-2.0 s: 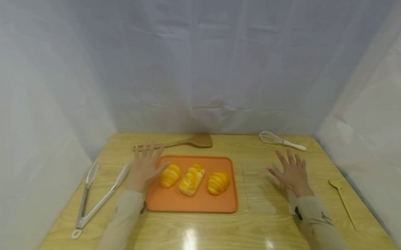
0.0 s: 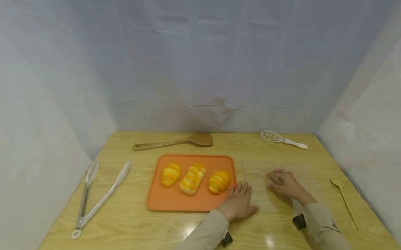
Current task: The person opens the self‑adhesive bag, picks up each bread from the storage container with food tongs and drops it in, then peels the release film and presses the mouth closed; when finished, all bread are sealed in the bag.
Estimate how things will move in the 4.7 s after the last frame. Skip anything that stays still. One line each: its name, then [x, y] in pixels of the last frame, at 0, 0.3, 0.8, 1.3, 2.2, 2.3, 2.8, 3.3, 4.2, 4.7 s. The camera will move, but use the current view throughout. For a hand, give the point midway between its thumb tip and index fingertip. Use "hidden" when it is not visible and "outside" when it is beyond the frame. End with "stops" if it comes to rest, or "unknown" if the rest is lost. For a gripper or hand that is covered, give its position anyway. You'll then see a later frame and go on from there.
right hand: [259, 178] [261, 178] [268, 180] [271, 181] [272, 180] stops

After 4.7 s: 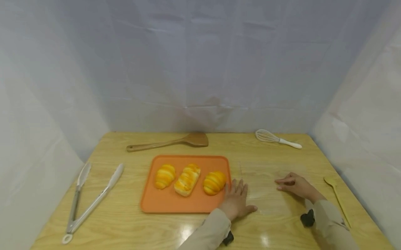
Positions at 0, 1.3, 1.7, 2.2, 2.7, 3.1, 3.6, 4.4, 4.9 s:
right hand: [269, 182] [269, 181] [269, 181] [269, 181] [270, 180] [274, 177] [269, 183] [276, 179] [273, 180]

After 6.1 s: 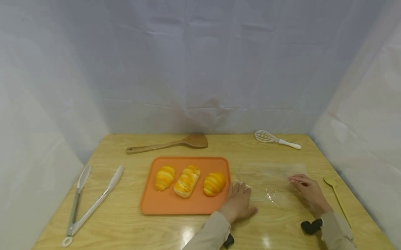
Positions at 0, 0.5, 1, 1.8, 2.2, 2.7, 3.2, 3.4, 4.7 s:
metal food tongs with white tips: [96, 204] [96, 204] [96, 204] [96, 204] [93, 202] [95, 200] [115, 197] [122, 199] [133, 203]
left hand: [247, 196] [245, 196] [214, 187] [96, 191] [87, 199] [90, 198] [110, 193] [115, 197] [128, 205]

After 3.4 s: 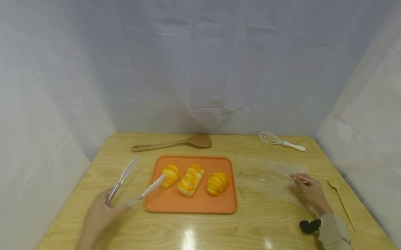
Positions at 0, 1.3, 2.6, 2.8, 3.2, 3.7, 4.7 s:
metal food tongs with white tips: [128, 196] [138, 200] [137, 198] [137, 198] [134, 196] [152, 190] [205, 178]
yellow striped croissant: [169, 176] [169, 175] [167, 173] [167, 173] [165, 171] [188, 168] [243, 172]
left hand: [120, 194] [133, 202] [130, 199] [130, 199] [128, 198] [146, 190] [198, 177]

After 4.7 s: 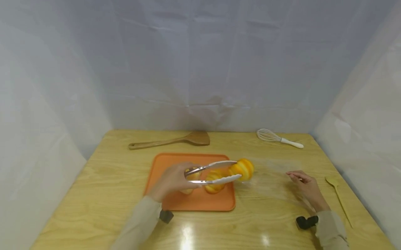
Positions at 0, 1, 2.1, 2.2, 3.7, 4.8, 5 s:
metal food tongs with white tips: [203, 176] [230, 176] [246, 179] [248, 178] [246, 178] stops
yellow striped croissant: [242, 170] [265, 177] [277, 182] [279, 181] [274, 178] stops
left hand: [196, 175] [223, 176] [239, 177] stops

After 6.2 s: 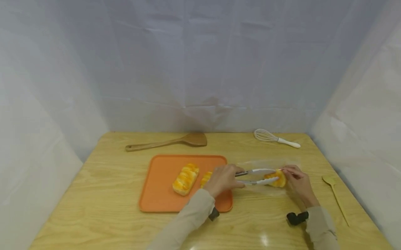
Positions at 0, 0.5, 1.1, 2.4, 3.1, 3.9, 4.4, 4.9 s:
metal food tongs with white tips: [247, 178] [240, 178] [193, 182] [152, 197] [157, 194] [188, 180] [203, 174] [210, 172]
rectangular bread with orange topping: [186, 179] [186, 179] [186, 179] [186, 173] [193, 170] [226, 170] [239, 171] [246, 171]
left hand: [239, 177] [231, 178] [188, 180] [145, 197] [149, 194] [178, 179] [199, 172] [208, 168]

